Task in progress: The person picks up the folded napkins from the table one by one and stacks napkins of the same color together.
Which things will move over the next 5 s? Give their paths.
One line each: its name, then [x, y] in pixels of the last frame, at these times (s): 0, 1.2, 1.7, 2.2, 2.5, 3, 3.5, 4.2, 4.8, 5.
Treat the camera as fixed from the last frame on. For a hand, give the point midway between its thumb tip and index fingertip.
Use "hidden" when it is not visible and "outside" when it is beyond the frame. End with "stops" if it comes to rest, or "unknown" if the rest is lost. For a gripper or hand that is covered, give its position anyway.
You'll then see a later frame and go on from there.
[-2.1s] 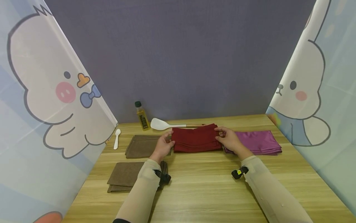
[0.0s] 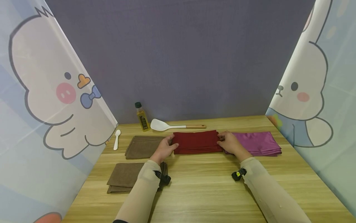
left hand: [175, 141] [172, 138] [165, 139] [150, 146] [142, 148] [127, 151] [120, 153] [119, 157] [119, 164] [120, 164]
right hand: [218, 140] [217, 137] [207, 138] [197, 142] [193, 145] [185, 147] [179, 150] [172, 156] [168, 163] [168, 164]

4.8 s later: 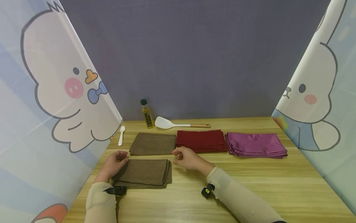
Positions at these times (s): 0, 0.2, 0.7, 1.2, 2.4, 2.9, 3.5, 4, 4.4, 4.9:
folded brown napkin: [143, 173] [144, 173] [150, 176] [154, 176] [155, 176] [156, 174] [156, 171] [157, 169] stops
left hand: [124, 160] [125, 160] [131, 161] [134, 164] [134, 167] [134, 165] [133, 162] [133, 160] [133, 158] [133, 156]
right hand: [172, 161] [172, 162] [172, 166] [175, 171] [178, 171] [178, 168] [177, 165] [177, 162] stops

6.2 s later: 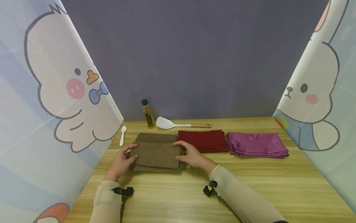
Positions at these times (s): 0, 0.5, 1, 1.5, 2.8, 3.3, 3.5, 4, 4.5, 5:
folded brown napkin: [158, 156] [157, 153] [157, 149] [157, 146] [156, 141] stops
left hand: [135, 153] [135, 150] [134, 146] [134, 143] [131, 139] [131, 139] [131, 140] [129, 140] [130, 140] [132, 142]
right hand: [173, 153] [175, 153] [174, 151] [174, 147] [171, 141] stops

